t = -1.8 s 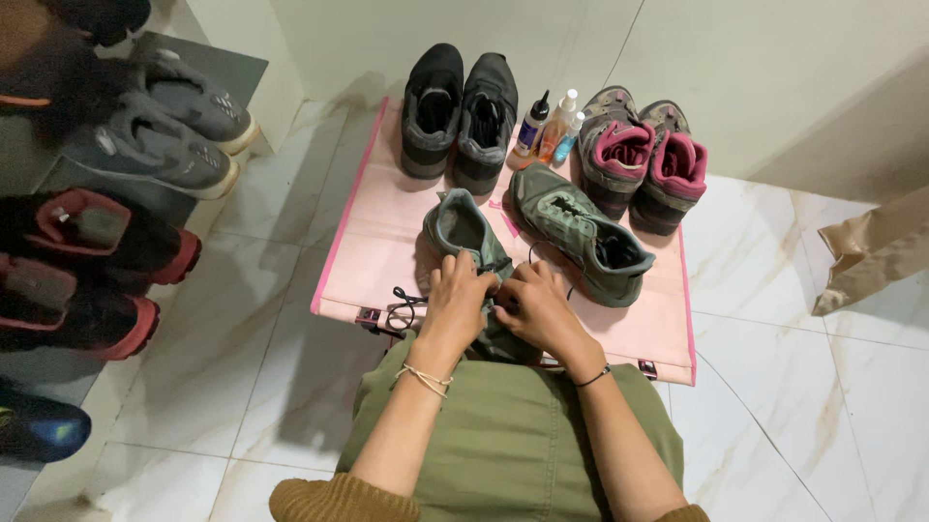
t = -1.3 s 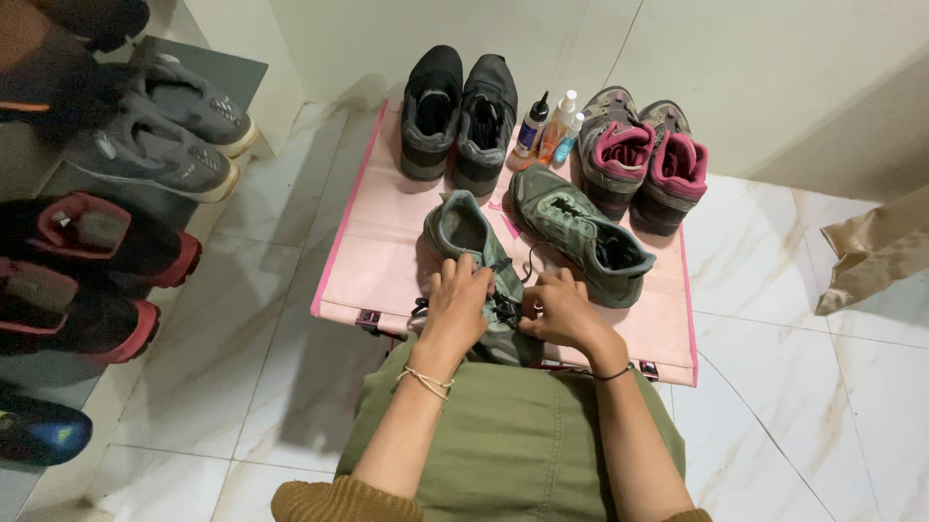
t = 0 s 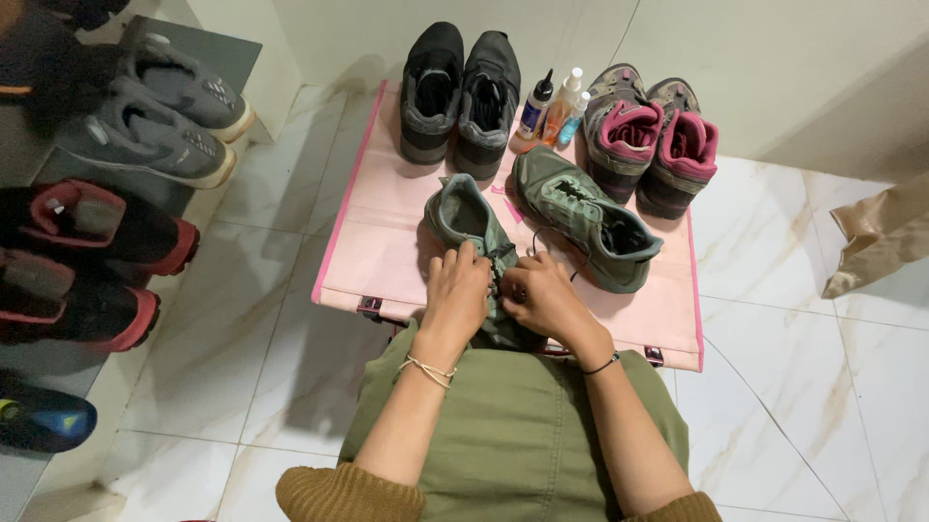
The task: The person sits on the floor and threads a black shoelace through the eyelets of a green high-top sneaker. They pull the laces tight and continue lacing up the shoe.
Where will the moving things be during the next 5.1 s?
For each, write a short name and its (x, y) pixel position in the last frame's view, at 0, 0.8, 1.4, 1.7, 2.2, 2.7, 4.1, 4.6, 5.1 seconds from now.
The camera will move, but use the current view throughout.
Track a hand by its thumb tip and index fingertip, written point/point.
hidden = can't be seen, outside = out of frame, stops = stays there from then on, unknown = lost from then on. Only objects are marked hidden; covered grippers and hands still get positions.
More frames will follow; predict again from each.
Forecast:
green sneaker: (480, 260) (486, 262) (496, 268) (498, 269) (492, 265) (474, 258) stops
black shoelace: (499, 281) (498, 274) (507, 275) (511, 275) (504, 274) (482, 278) (485, 287) stops
left hand: (486, 291)/(481, 285) (474, 271)/(469, 267) (440, 232)/(435, 232) (436, 232)/(433, 227) (430, 222)/(427, 209) (409, 239)/(396, 223) (461, 292)/(468, 286) stops
right hand: (503, 306)/(512, 298) (510, 303)/(519, 300) (534, 292)/(544, 287) (537, 291)/(549, 288) (540, 280)/(545, 282) (511, 291)/(517, 296) (495, 319)/(509, 315) (486, 312)/(496, 307) (483, 307)/(489, 303)

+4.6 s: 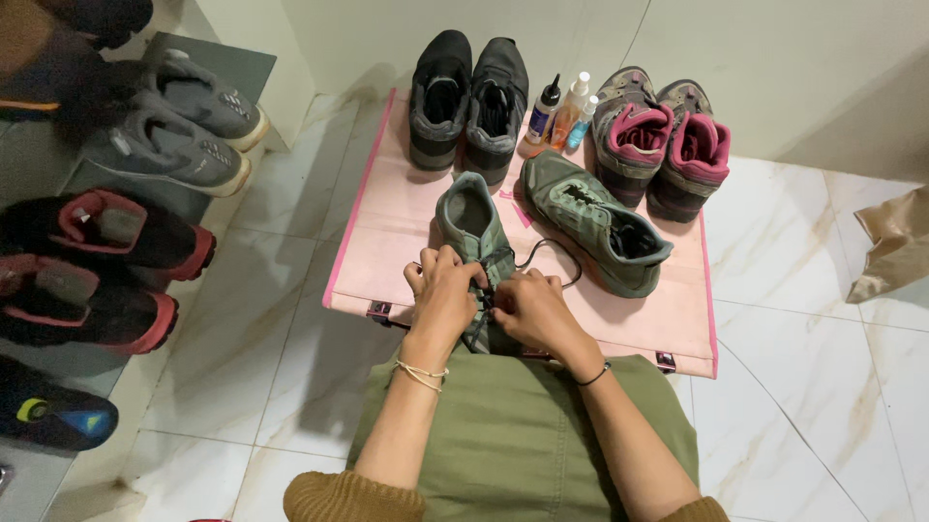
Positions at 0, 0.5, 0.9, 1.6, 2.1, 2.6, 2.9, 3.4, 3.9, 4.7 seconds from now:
left hand: (470, 299)/(477, 292) (470, 299)/(477, 293) (470, 299)/(476, 292) (468, 280)/(468, 276) (474, 284)/(468, 270) (472, 295)/(460, 272) (477, 296)/(455, 286) (478, 295)/(458, 292) (481, 293)/(459, 291) (492, 290)/(488, 291)
right hand: (494, 317)/(504, 312) (491, 312)/(497, 308) (498, 321)/(510, 321) (505, 315)/(515, 315) (507, 326)/(517, 329) (494, 313)/(502, 310) (496, 328)/(509, 329) (503, 331)/(513, 334) (495, 323)/(504, 320) (501, 304)/(508, 304)

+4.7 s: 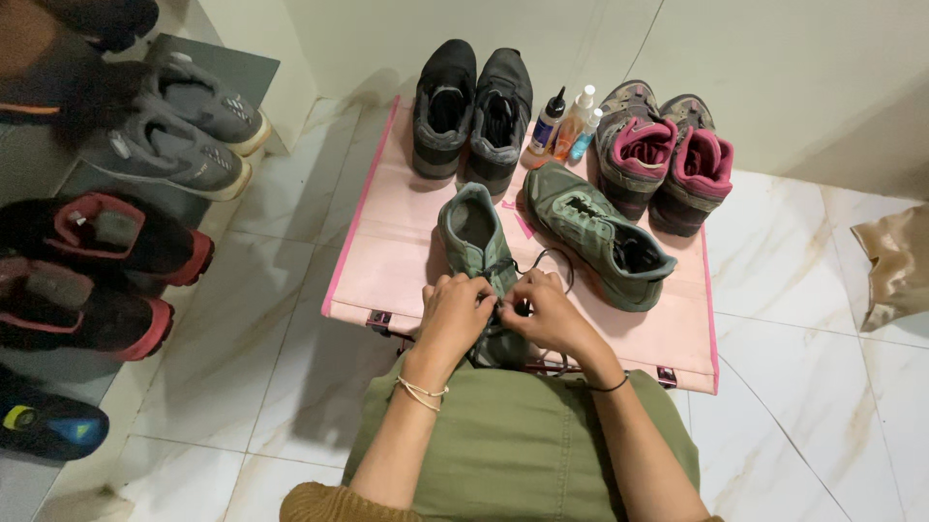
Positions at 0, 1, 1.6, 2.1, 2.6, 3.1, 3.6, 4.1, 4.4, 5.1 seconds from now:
black shoelace: (505, 302) (534, 275) (508, 291) (507, 294) (507, 290) (507, 285) (509, 289) (512, 295) (517, 303) (511, 306)
left hand: (495, 299)/(490, 300) (489, 307)/(491, 305) (491, 324)/(488, 321) (489, 310)/(482, 307) (494, 312)/(489, 315) (488, 302)/(485, 311) (496, 317)/(493, 319) (504, 310)/(492, 322) (514, 330)/(506, 333) (508, 308)/(499, 320)
right hand: (503, 314)/(511, 314) (529, 280)/(538, 273) (499, 305)/(507, 296) (504, 308)/(510, 302) (504, 311)/(509, 300) (493, 338)/(504, 335) (507, 306)/(508, 315) (505, 335)/(508, 337) (514, 305)/(516, 323) (515, 343)/(519, 349)

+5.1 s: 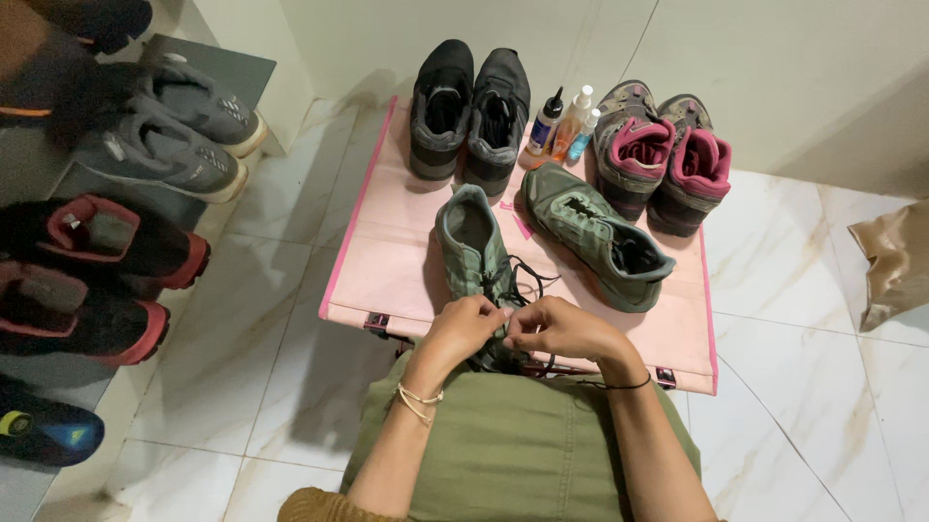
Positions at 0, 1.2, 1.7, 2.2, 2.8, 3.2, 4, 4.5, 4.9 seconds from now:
black shoelace: (509, 307) (510, 319) (513, 322) (516, 331) (512, 338) (508, 336) (506, 336) (519, 339) (511, 338)
left hand: (506, 310)/(497, 321) (502, 322)/(499, 328) (504, 323)/(502, 334) (502, 326)/(501, 331) (491, 313)/(493, 319) (476, 285)/(480, 284) (492, 308)/(491, 316) (503, 331)/(503, 337) (495, 314)/(491, 323)
right hand: (513, 344)/(517, 351) (512, 318)/(514, 331) (510, 325)/(514, 332) (510, 316)/(514, 334) (517, 351)/(526, 355) (503, 319)/(506, 318) (507, 332)/(508, 336) (511, 310)/(515, 321) (509, 333)/(516, 340)

